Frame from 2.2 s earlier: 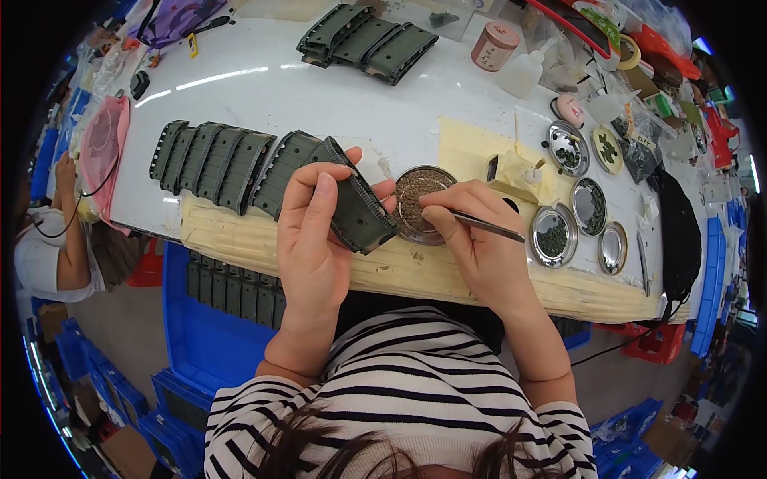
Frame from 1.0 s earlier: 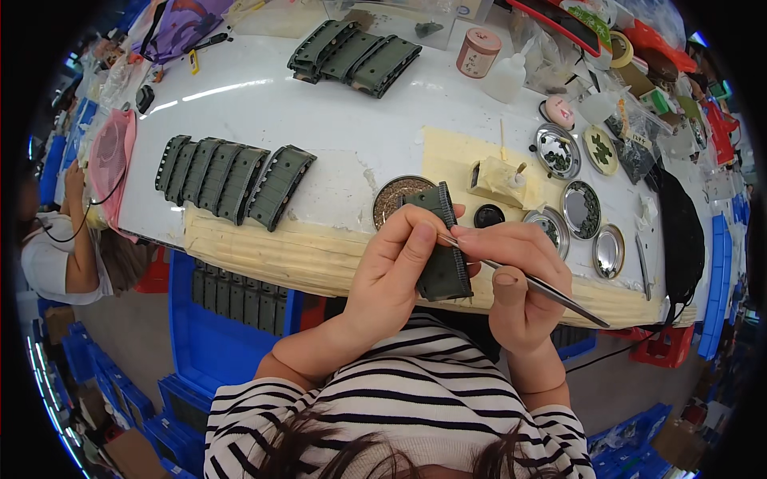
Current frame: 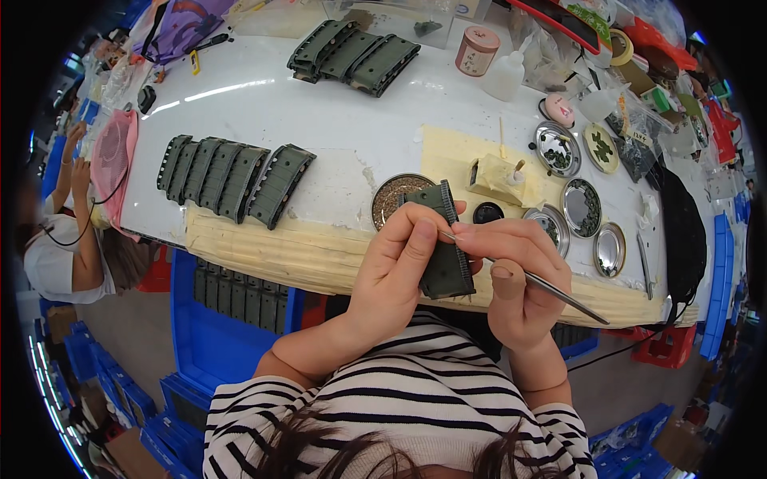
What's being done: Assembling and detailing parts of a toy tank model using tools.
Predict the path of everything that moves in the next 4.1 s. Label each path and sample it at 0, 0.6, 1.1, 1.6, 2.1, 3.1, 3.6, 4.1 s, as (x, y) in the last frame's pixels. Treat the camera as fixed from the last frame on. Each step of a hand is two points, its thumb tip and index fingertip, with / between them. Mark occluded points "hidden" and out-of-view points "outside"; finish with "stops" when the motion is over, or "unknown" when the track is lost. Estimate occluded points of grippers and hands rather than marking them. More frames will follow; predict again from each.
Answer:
green toy tank hull with tracks: (442, 241) (407, 227) (403, 228) (417, 217) (417, 217) (415, 214) (437, 220) (441, 218)
metal tweezers: (527, 277) (548, 248) (543, 250) (543, 316) (534, 304) (522, 314) (504, 344) (501, 344)
left hand: (423, 222)/(449, 234) (408, 230)/(406, 169) (389, 216)/(391, 175) (401, 209)/(383, 167) (405, 210)/(380, 166) (403, 208)/(385, 164) (407, 200)/(420, 161) (414, 202)/(428, 160)
right hand: (479, 261)/(468, 237) (521, 225)/(511, 221) (511, 227)/(507, 223) (504, 297)/(486, 281) (492, 289)/(479, 269) (476, 295)/(470, 270) (455, 343)/(462, 297) (450, 350)/(461, 296)

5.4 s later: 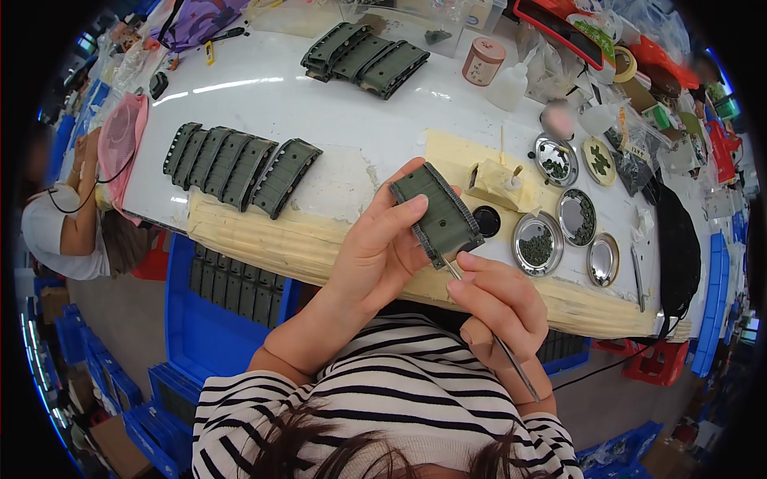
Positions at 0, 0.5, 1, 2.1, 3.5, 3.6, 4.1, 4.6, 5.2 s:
green toy tank hull with tracks: (436, 214) (437, 213) hidden (436, 183) (445, 202) (445, 202) (445, 202) (444, 200) (451, 190)
metal tweezers: (493, 332) (490, 333) (489, 333) (538, 327) (529, 318) (530, 318) (526, 315) (527, 314) (552, 322)
right hand: (442, 319)/(453, 281) (443, 316)/(455, 280) (442, 318)/(455, 282) (514, 305)/(504, 291) (481, 295)/(486, 266) (478, 296)/(485, 266) (468, 303)/(479, 265) (472, 301)/(484, 266) (486, 318)/(510, 270)

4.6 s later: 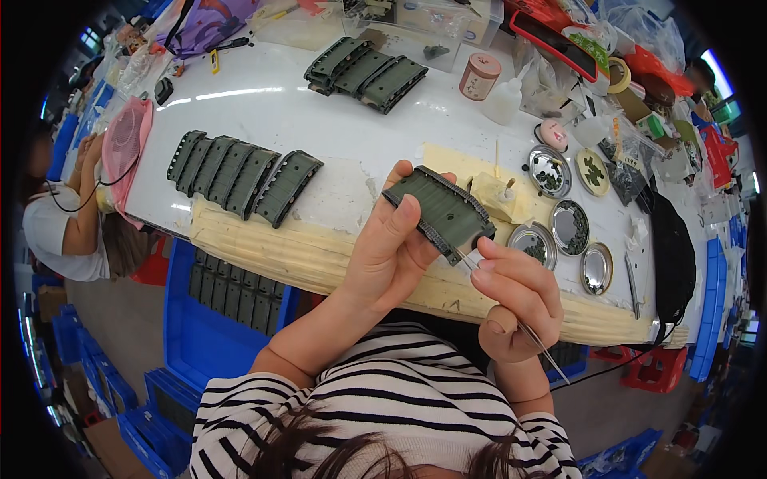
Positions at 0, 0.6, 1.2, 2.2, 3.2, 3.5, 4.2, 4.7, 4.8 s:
green toy tank hull with tracks: (440, 212) (446, 202) (452, 202) (447, 212) (442, 209) (447, 212) (449, 217) stops
metal tweezers: (518, 320) (541, 326) (533, 322) (521, 327) (508, 328) (541, 322) (520, 326) stops
left hand: (399, 195)/(414, 163) (390, 175)/(452, 195) (398, 174)/(457, 192) (403, 196)/(421, 160) (399, 192)/(414, 166) (391, 183)/(422, 171) (388, 179)/(432, 193) (386, 184)/(423, 191) (387, 186)/(424, 192)
right hand: (465, 308)/(477, 273) (478, 323)/(500, 277) (468, 312)/(490, 270) (474, 308)/(480, 278) (451, 319)/(467, 272) (482, 333)/(497, 270) (462, 311)/(482, 261) (465, 302)/(484, 261) (468, 300)/(485, 263)

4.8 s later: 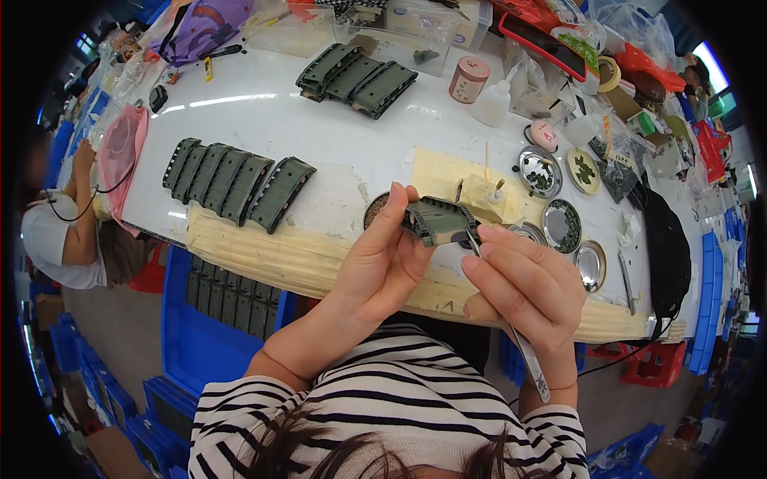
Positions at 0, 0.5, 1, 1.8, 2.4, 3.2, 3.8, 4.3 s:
green toy tank hull with tracks: (440, 222) (427, 201) (427, 195) (471, 340) (456, 272) (456, 273) (455, 274) (443, 283)
metal tweezers: (508, 322) (531, 332) (525, 333) (535, 330) (591, 244) (569, 235) (570, 237) (594, 255)
left hand: (378, 190)/(414, 194) (378, 176)/(434, 190) (380, 172)/(441, 189) (433, 333)/(475, 291) (456, 304)/(462, 243) (448, 303)/(463, 252) (443, 303)/(458, 257) (439, 315)/(460, 255)
right hand: (459, 299)/(474, 261) (471, 321)/(493, 272) (465, 343)/(483, 283) (476, 366)/(522, 329) (580, 233)/(583, 224) (564, 233)/(567, 226) (563, 233)/(564, 223) (574, 238)/(576, 231)

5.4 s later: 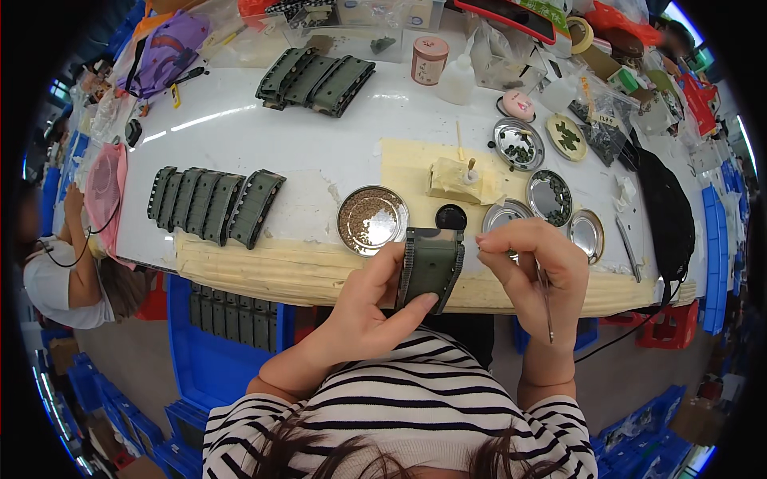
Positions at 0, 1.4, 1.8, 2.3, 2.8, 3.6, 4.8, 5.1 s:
green toy tank hull with tracks: (430, 268) (431, 272) (433, 276) (433, 274) (433, 274) (427, 277) (411, 285) (412, 286)
metal tweezers: (544, 285) (516, 292) (509, 306) (521, 292) (508, 301) (501, 311) (533, 309) (523, 311)
left hand: (424, 299)/(432, 243) (422, 302)/(430, 255) (426, 308)/(434, 257) (429, 306)/(434, 256) (430, 306)/(434, 252) (426, 307)/(426, 244) (396, 283)/(428, 266) (399, 286)/(426, 267)
right hand: (486, 255)/(492, 243) (469, 249)/(476, 234) (472, 254)/(476, 239) (475, 249)/(473, 236) (473, 244)/(471, 232) (468, 264)/(462, 236) (483, 321)/(499, 275) (471, 320)/(485, 278)

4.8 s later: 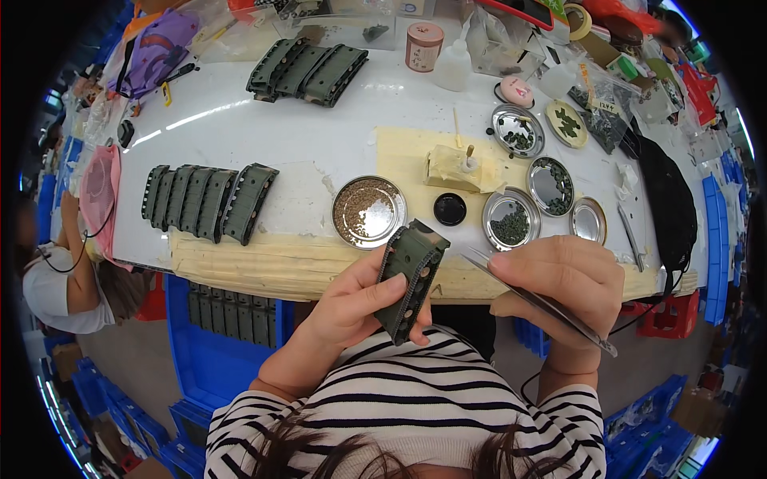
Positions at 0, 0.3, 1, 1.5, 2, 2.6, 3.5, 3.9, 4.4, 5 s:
green toy tank hull with tracks: (410, 278) (411, 279) (412, 273) (409, 268) (404, 266) (405, 264) (401, 261) (399, 262) (399, 262) (405, 263)
metal tweezers: (537, 302) (527, 304) (520, 304) (601, 225) (585, 219) (600, 220) (620, 231) (613, 237) (602, 239) (612, 235)
small, nearly empty steel dish: (587, 222) (587, 222) (587, 222) (587, 222) (587, 222) (587, 222) (606, 234) (600, 235) (588, 227) (588, 227)
left hand: (394, 276)/(427, 257) (397, 278)/(425, 258) (400, 276)/(424, 239) (406, 275)/(419, 235) (404, 274)/(415, 233) stops
right hand: (485, 315)/(501, 266) (473, 314)/(486, 270) (474, 297)/(482, 263) (590, 217)/(592, 214) (584, 222)/(586, 215) (594, 224)/(598, 218) (598, 256)/(618, 206) (590, 260)/(611, 209) (594, 242)/(589, 221) (595, 230)/(598, 226)

